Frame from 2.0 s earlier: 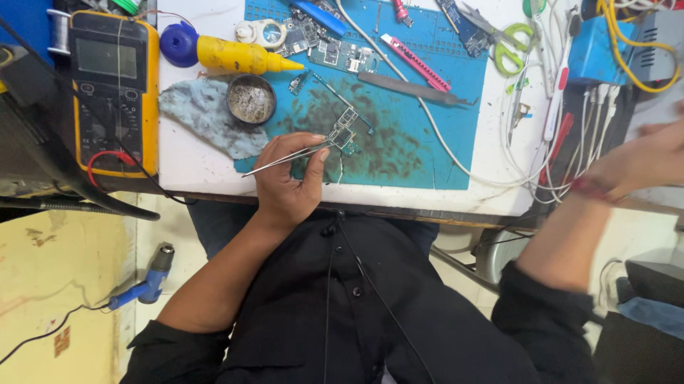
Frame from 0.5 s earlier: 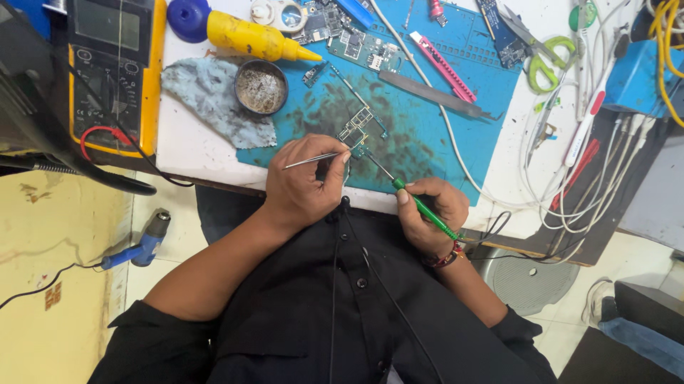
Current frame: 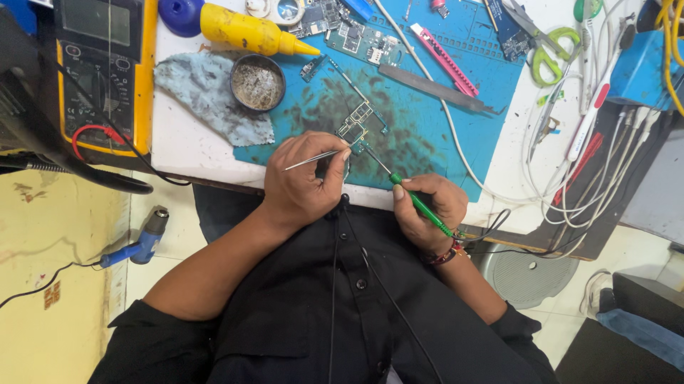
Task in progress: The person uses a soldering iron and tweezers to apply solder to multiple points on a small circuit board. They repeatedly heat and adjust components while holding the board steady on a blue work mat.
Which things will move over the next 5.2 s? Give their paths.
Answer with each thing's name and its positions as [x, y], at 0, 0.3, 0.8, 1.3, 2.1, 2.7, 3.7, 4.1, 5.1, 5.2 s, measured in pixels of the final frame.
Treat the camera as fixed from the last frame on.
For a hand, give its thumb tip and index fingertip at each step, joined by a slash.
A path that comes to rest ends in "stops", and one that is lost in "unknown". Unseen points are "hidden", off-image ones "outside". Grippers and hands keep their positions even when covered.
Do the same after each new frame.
green-handled soldering iron: [408, 192] [408, 193] [408, 193] [407, 193] [435, 188] [477, 164] [410, 197] stops
right hand: [397, 185]/[407, 184] [397, 185]/[407, 184] [397, 185]/[407, 184] [396, 185]/[406, 184] [422, 178]/[430, 173] [462, 146]/[467, 152] [401, 187]/[409, 187] stops

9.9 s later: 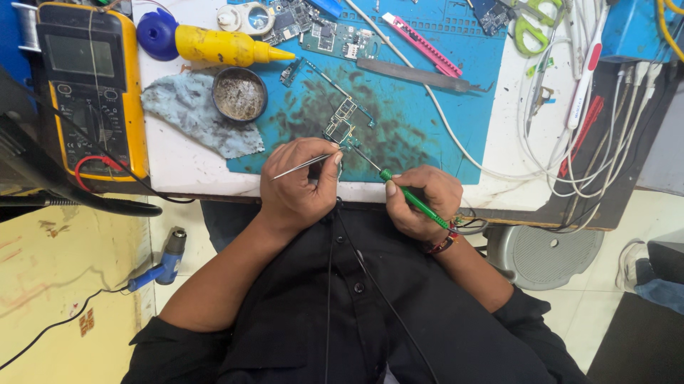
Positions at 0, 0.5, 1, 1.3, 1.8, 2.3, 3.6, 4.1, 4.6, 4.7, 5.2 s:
metal tweezers: [307, 164] [296, 160] [232, 180] [220, 189] [220, 187] [246, 168] [295, 140] stops
green-handled soldering iron: [402, 189] [405, 165] [348, 122] [341, 113] [336, 120] [381, 104] [395, 181] stops
small circuit board with long narrow arm: [343, 115] [343, 115] [346, 128] [336, 122] [341, 132] [360, 123] stops
left hand: [337, 155]/[331, 150] [332, 155]/[326, 150] [275, 172]/[261, 161] [262, 179]/[250, 169] [262, 177]/[250, 169] [289, 159]/[277, 151] [326, 139]/[320, 136] stops
right hand: [391, 180]/[400, 180] [391, 171]/[392, 153] [353, 165]/[332, 118] [335, 159]/[322, 108] [335, 166]/[318, 116] [356, 148]/[363, 95] [383, 174]/[393, 171] stops

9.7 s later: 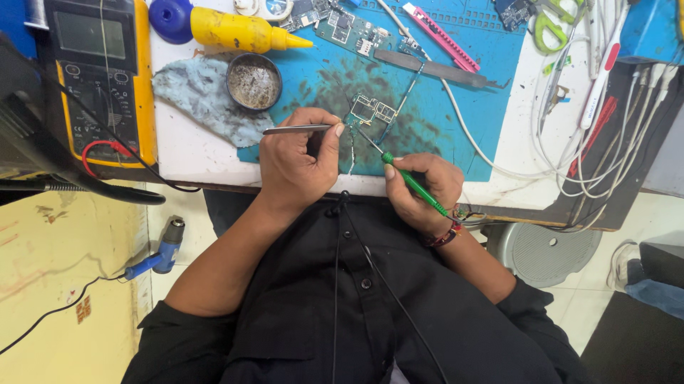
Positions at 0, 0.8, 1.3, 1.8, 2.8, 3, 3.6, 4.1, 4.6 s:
metal tweezers: [306, 128] [306, 127] [305, 128] [291, 126] [255, 151] [256, 148] [256, 142] [269, 136] [280, 134]
green-handled soldering iron: [403, 173] [402, 172] [401, 173] [421, 135] [374, 135] [384, 143] [397, 121] [382, 98] [394, 90]
small circuit board with long narrow arm: [375, 109] [375, 109] [375, 109] [375, 109] [369, 133] [374, 148] [375, 132] [359, 108] [363, 96]
left hand: [338, 126]/[333, 122] [339, 125]/[334, 123] [338, 125]/[332, 122] [332, 121]/[324, 118] [294, 141]/[283, 133] [297, 137]/[283, 128] [300, 134]/[286, 124] [311, 128]/[297, 117] [325, 126]/[313, 114]
right hand: [390, 164]/[400, 163] [391, 165]/[401, 163] [390, 165]/[399, 165] [383, 158]/[412, 121] [366, 153]/[359, 127] [383, 165]/[367, 144] [358, 160]/[380, 111] [357, 139]/[368, 86] [365, 125]/[381, 81]

